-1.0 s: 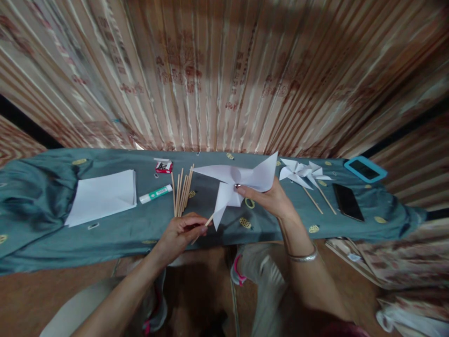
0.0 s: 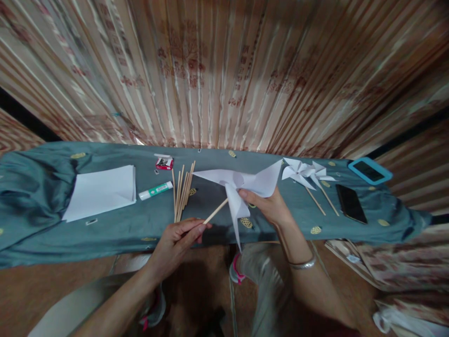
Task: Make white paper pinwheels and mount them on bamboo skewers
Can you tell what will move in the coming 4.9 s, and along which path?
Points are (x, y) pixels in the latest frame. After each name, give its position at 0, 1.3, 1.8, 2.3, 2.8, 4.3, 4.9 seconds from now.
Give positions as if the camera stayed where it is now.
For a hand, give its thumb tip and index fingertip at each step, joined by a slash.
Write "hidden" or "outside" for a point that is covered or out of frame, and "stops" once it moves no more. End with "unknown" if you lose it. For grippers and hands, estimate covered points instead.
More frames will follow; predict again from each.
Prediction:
large white paper pinwheel on a skewer: (238, 190) (232, 184) (231, 181) (227, 175) (214, 150) (297, 172) (292, 172)
left hand: (206, 225)/(212, 231) (202, 223)/(207, 231) (201, 219)/(204, 231) (208, 213)/(210, 217) (218, 196)/(218, 197) (218, 194)/(218, 191) (217, 194)/(217, 191)
right hand: (238, 194)/(237, 191) (232, 186)/(232, 183) (231, 183)/(231, 178) (240, 180)/(248, 154) (228, 219)/(223, 217) (305, 211)/(304, 217) (305, 206)/(305, 210)

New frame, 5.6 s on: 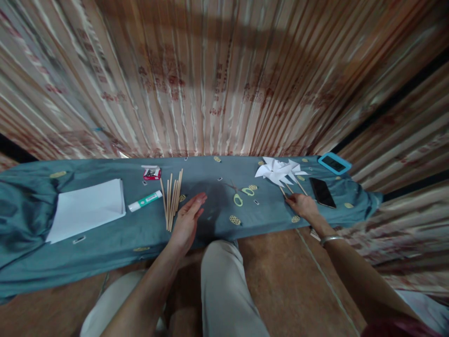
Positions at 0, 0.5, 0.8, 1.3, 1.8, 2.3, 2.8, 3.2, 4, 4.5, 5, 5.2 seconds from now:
large white paper pinwheel on a skewer: (272, 171) (272, 171) (272, 171) (272, 171) (273, 170) (270, 171) (272, 170) (272, 170) (271, 170) (260, 168) (238, 170) (231, 175)
left hand: (204, 197)/(204, 194) (202, 198)/(203, 196) (194, 200)/(195, 197) (186, 202)/(187, 199) (188, 201)/(189, 198) (187, 202)/(189, 199) (178, 204)/(180, 202) (176, 206)/(179, 203) (214, 204)/(213, 201) (257, 205)/(253, 204) stops
right hand: (287, 200)/(289, 202) (287, 201)/(289, 202) (287, 202)/(289, 203) (288, 201)/(289, 203) (289, 200)/(291, 201) (287, 200)/(289, 202) (288, 200)/(289, 201) (288, 200)/(289, 202) (287, 192)/(289, 194) (275, 195)/(275, 196) (255, 205)/(252, 208) (254, 208)/(251, 210)

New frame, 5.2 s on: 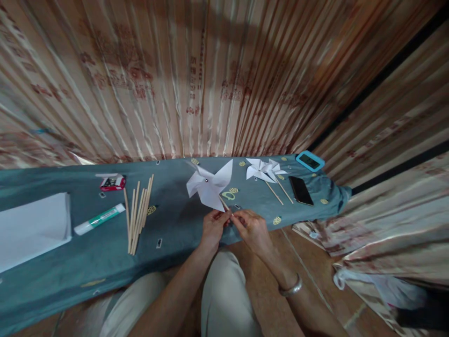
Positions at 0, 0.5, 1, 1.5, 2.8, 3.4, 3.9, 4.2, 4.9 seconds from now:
large white paper pinwheel on a skewer: (208, 181) (201, 179) (200, 178) (201, 178) (210, 181) (209, 181) (243, 167) (260, 168) (260, 171)
smaller white paper pinwheel on a skewer: (260, 170) (260, 170) (252, 168) (268, 154) (267, 171) (265, 171) (265, 171) hidden hidden
left hand: (235, 211)/(231, 213) (228, 213)/(224, 213) (228, 213)/(223, 213) (230, 213)/(226, 213) (234, 215)/(231, 216) (233, 214)/(230, 217) (232, 213)/(227, 210) (231, 214)/(226, 211) (224, 217)/(220, 214)
right hand: (233, 216)/(232, 219) (276, 194)/(277, 198) (272, 192)/(273, 195) (290, 183)/(290, 185) (285, 190)/(287, 191) (233, 224)/(229, 226) (253, 203)/(253, 207) (268, 195)/(268, 199) (271, 196)/(275, 199)

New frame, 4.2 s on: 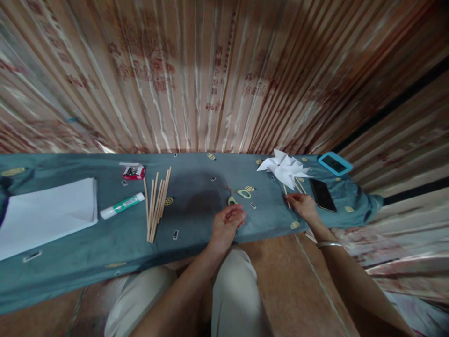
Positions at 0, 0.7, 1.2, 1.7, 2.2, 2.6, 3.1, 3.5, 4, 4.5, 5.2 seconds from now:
bamboo skewer: hidden hidden hidden hidden (171, 191) (173, 195) (179, 195) (177, 196) stops
left hand: (250, 212)/(243, 209) (243, 215)/(238, 211) (216, 220)/(215, 216) (171, 221)/(172, 215) (150, 217)/(153, 215) (98, 223)/(102, 219) (87, 230)/(77, 216) (84, 230)/(78, 217) (81, 228)/(79, 219) (80, 227)/(78, 219) (47, 226)/(61, 223)
right hand: (285, 195)/(285, 200) (289, 197)/(292, 201) (225, 189)/(222, 190) (166, 199)/(173, 198) (165, 198)/(172, 197) (170, 198)/(173, 199) (178, 198)/(181, 199) (175, 196)/(179, 197) (171, 195)/(175, 197) stops

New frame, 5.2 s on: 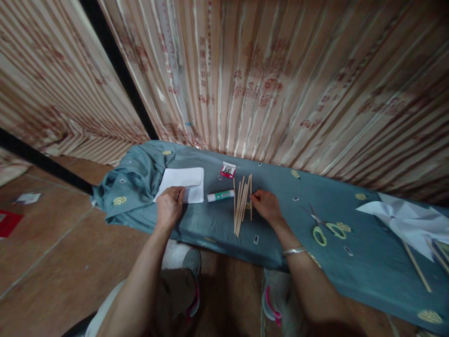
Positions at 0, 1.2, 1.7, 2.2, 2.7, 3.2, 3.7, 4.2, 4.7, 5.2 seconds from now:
square sheet of white paper: (181, 181) (182, 181) (174, 176) (248, 209) (287, 241) (280, 238) (283, 226) (281, 234) stops
left hand: (183, 190)/(185, 190) (184, 188)/(184, 190) (160, 174)/(160, 172) (224, 191)/(219, 190) (278, 230)/(266, 220) (269, 232)/(248, 211) (274, 251)/(289, 238) (262, 235)/(264, 227) (256, 234)/(256, 233) (257, 235)/(257, 231)
right hand: (251, 195)/(252, 198) (252, 196)/(253, 198) (254, 192)/(255, 195) (293, 200)/(264, 199) (294, 222)/(290, 209) (285, 267)/(276, 239) (290, 236)/(284, 224) (292, 248)/(285, 243) (288, 229)/(287, 222) (290, 232)/(287, 224)

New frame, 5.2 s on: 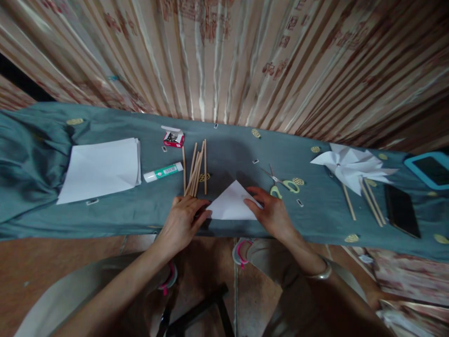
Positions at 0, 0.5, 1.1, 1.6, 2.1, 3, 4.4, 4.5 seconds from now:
square sheet of white paper: (234, 204) (230, 207) (224, 195) (222, 193) (223, 194) (222, 194) (225, 191) (226, 192)
left hand: (210, 212)/(211, 206) (210, 220)/(217, 216) (204, 211)/(209, 201) (222, 234)/(233, 215) (226, 239)/(229, 213) (228, 243)/(231, 217) (228, 240)/(228, 218) (228, 239)/(229, 215)
right hand: (246, 200)/(243, 192) (249, 224)/(238, 223) (233, 190)/(231, 188) (233, 188)/(232, 184) (232, 187)/(231, 182) (231, 188)/(230, 183) (221, 223)/(217, 209) (224, 226)/(220, 209)

